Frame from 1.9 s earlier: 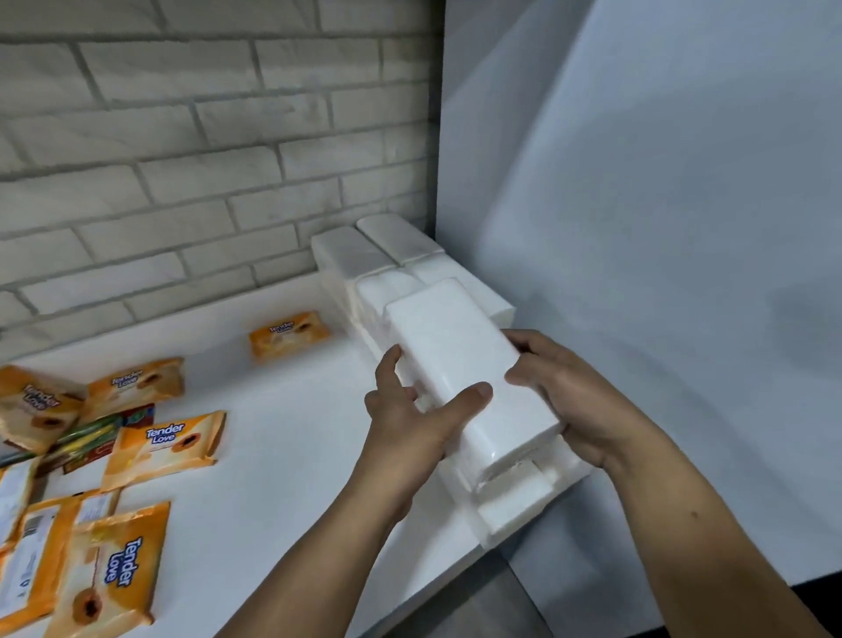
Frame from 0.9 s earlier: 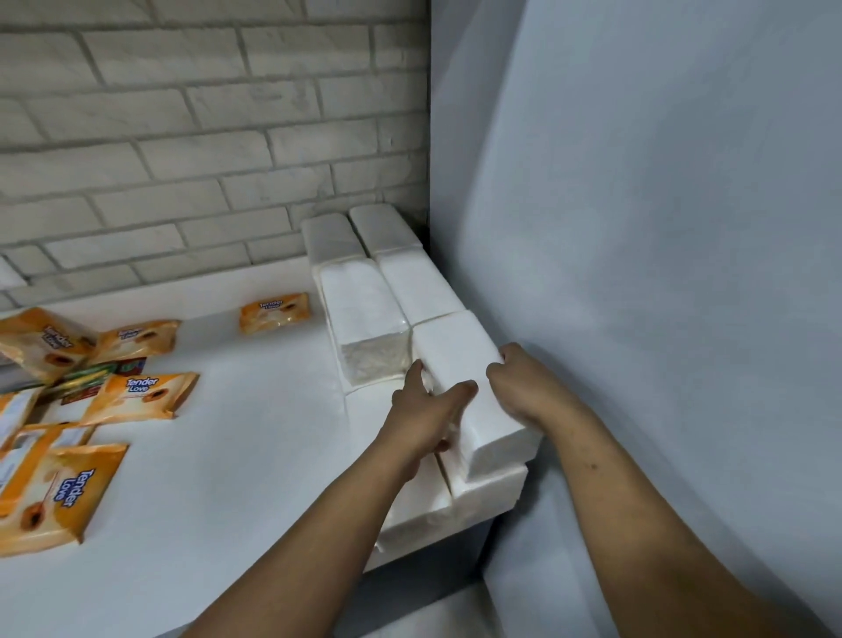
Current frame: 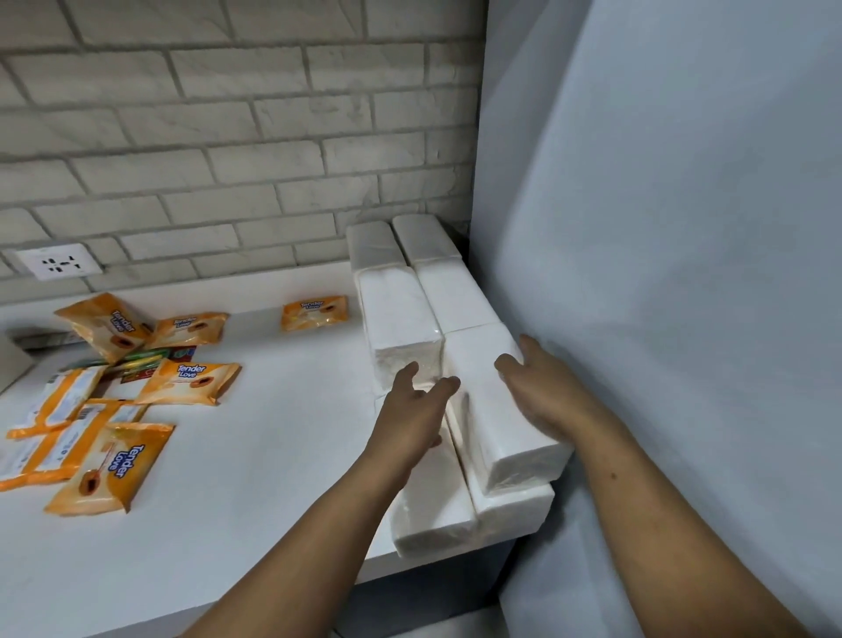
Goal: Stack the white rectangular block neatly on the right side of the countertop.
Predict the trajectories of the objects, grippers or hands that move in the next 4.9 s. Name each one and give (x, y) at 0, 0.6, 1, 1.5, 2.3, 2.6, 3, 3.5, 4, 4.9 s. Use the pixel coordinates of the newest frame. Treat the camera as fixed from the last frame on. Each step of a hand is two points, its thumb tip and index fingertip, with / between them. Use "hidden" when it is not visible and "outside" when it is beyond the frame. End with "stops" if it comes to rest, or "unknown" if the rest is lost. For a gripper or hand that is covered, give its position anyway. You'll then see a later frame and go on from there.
white wrapped rectangular block: (503, 405) (526, 383) stops
white wrapped rectangular block: (11, 359) (11, 359) (11, 359) (11, 359) outside outside outside outside (21, 335) (333, 426)
left hand: (451, 374)/(417, 358) (176, 344)/(171, 334) outside outside outside outside outside outside outside (287, 388)/(278, 340)
right hand: (502, 357)/(507, 351) (251, 331)/(268, 299) (44, 350)/(73, 325) outside outside outside outside outside (34, 306)/(79, 286) (356, 448)/(407, 398)

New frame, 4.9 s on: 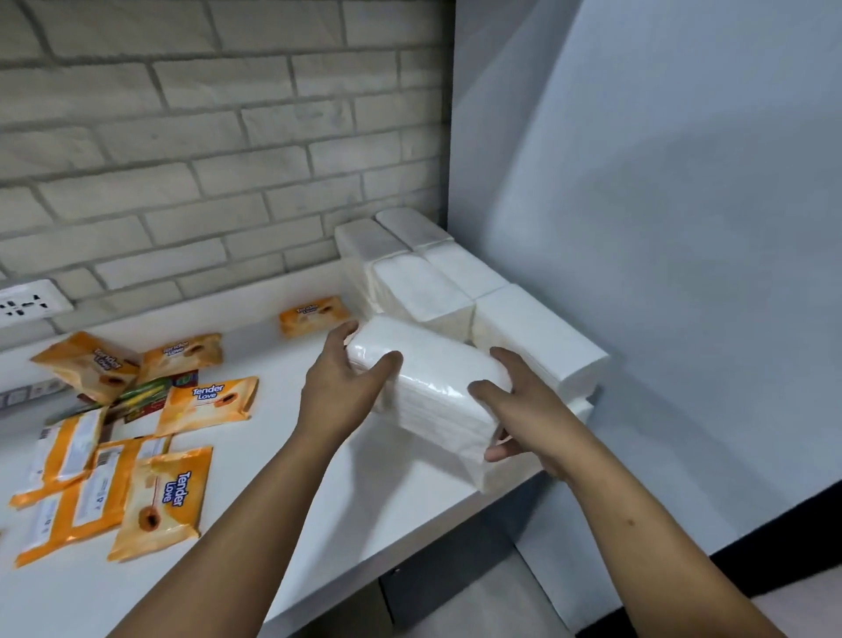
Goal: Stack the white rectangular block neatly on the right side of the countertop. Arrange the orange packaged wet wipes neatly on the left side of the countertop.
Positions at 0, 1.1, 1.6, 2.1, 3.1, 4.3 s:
white wrapped rectangular block: (428, 384) (479, 382) (483, 384) (485, 384) stops
left hand: (396, 353)/(360, 320) (484, 346)/(441, 374) (497, 353)/(465, 375) (499, 349)/(462, 370) (357, 346)/(322, 348) (202, 420)/(192, 401)
right hand: (473, 386)/(490, 344) (520, 358)/(552, 331) (543, 341)/(563, 316) (564, 333)/(570, 334) (439, 292)/(448, 263) (206, 424)/(220, 396)

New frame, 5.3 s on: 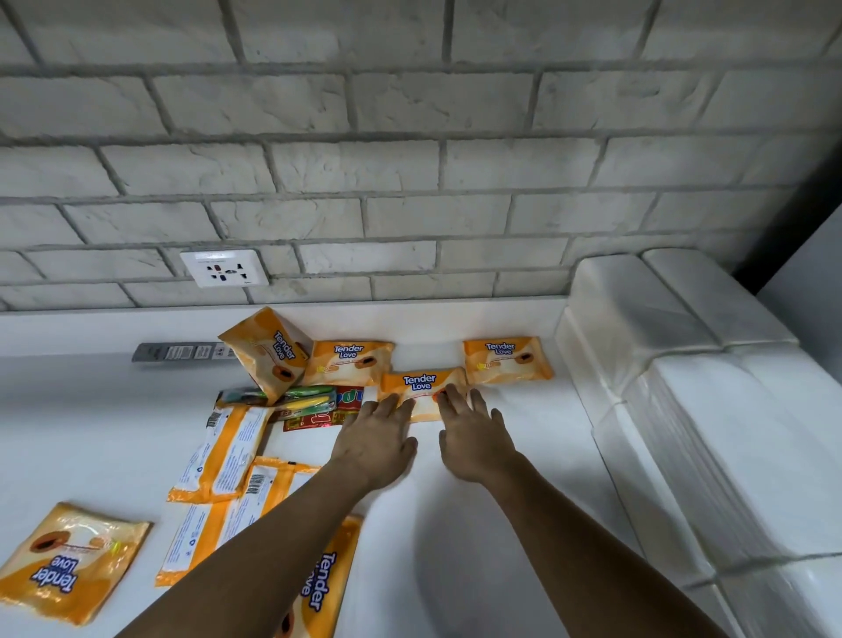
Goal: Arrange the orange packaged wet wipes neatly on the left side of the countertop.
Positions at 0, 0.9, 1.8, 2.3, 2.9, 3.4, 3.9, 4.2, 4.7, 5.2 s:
orange wet wipes pack: (422, 392) (423, 357) stops
orange wet wipes pack: (350, 362) (350, 362) (349, 359) (342, 361) (354, 420) (456, 426) (509, 409) (512, 402) (505, 399) (516, 401)
left hand: (416, 435)/(410, 395) (415, 399)/(407, 363) (327, 362)/(316, 357) (306, 361)/(300, 346) (324, 420)/(322, 406) (437, 463)/(428, 448) (498, 453)/(485, 416) (507, 450)/(489, 414) (502, 443)/(485, 407) (463, 435)/(446, 396)
right hand: (441, 431)/(442, 392) (440, 394)/(442, 358) (359, 383)/(360, 363) (362, 380)/(359, 362) (383, 424)/(382, 406) (477, 447)/(474, 416) (529, 439)/(534, 399) (533, 428)/(538, 391) (524, 425)/(531, 388) (491, 434)/(504, 392)

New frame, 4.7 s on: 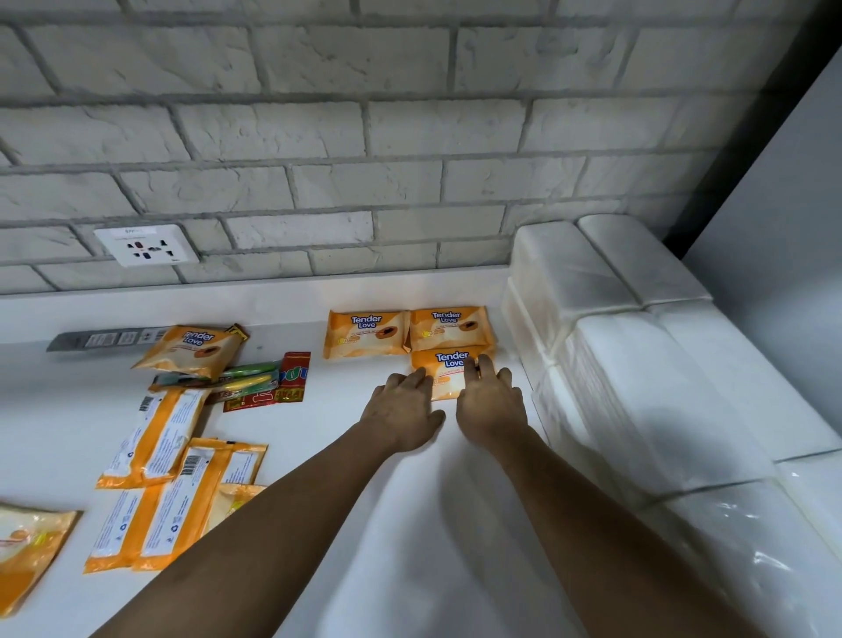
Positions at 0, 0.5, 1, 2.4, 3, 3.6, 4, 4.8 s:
orange wet wipes pack: (200, 499) (200, 499) (200, 499) (264, 407) (353, 412) (360, 379) stops
left hand: (443, 412)/(428, 379) (401, 405)/(387, 368) (254, 463)/(238, 419) (214, 385)/(227, 367) (333, 459)/(328, 438) (352, 432)/(345, 391) (357, 428)/(347, 388) (282, 459)/(276, 416)
right hand: (464, 393)/(473, 357) (430, 403)/(444, 362) (279, 473)/(294, 419) (274, 422)/(281, 394) (357, 454)/(359, 418) (365, 422)/(364, 380) (366, 423)/(364, 379) (272, 501)/(286, 443)

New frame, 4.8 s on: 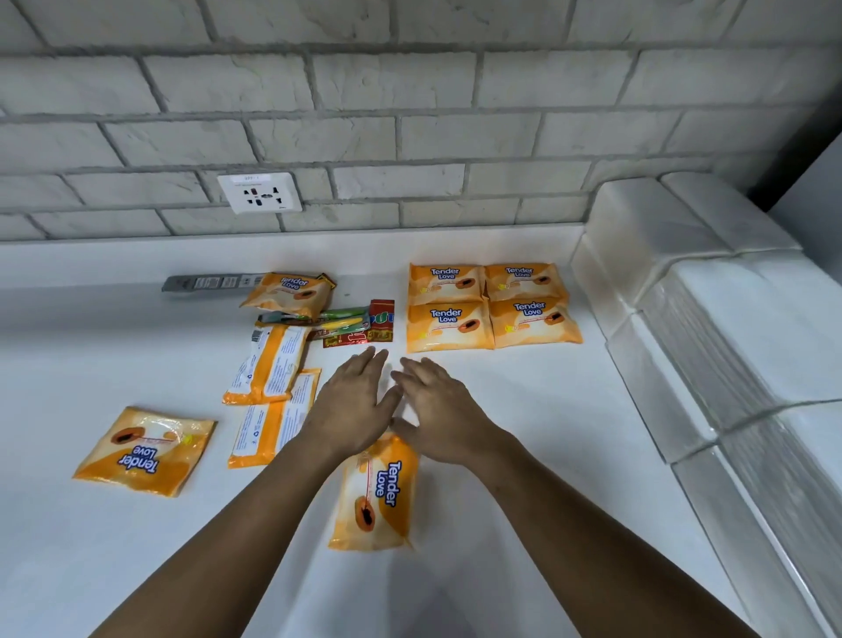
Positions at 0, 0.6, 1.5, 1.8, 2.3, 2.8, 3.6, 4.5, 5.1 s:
orange wet wipes pack: (378, 491) (383, 491) (410, 416) (421, 395) (453, 320) (517, 280) (526, 273) stops
left hand: (397, 381)/(384, 346) (376, 448)/(383, 419) (368, 399)/(366, 402) (374, 378)/(378, 378) (419, 323)/(411, 294) (492, 289)/(487, 278) (527, 297)/(513, 269) (302, 326)/(273, 300) (299, 394)/(257, 341)
right hand: (389, 415)/(393, 370) (373, 483)/(412, 417) (433, 415)/(460, 403) (444, 403)/(443, 397) (483, 322)/(489, 312) (537, 286)/(539, 276) (541, 287)/(541, 265) (354, 319)/(364, 296) (287, 365)/(285, 346)

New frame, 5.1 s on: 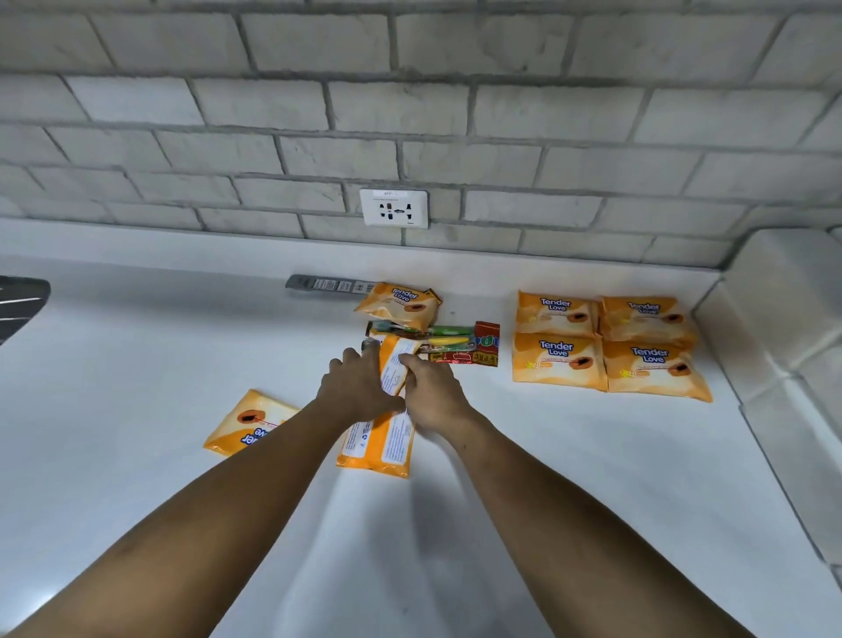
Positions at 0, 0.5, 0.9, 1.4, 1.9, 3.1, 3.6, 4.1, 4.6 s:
orange wet wipes pack: (392, 362) (405, 345) (472, 335) (536, 316) (560, 300) (564, 312) stops
orange wet wipes pack: (399, 305) (399, 305) (399, 305) (399, 305) (399, 305) (399, 305) (403, 304) (403, 303) (444, 293)
left hand: (409, 404)/(372, 345) (407, 333)/(410, 339) (483, 295)/(472, 324) (552, 283)/(536, 283) (561, 279)/(524, 279) (492, 295)/(475, 265) (391, 296)/(371, 279) (384, 296)/(377, 287) (434, 299)/(423, 274)
right hand: (403, 374)/(399, 355) (427, 346)/(432, 314) (493, 327)/(503, 308) (558, 302)/(558, 312) (591, 296)/(600, 292) (535, 315)/(549, 280) (428, 323)/(436, 294) (410, 315)/(413, 318) (471, 300)/(479, 280)

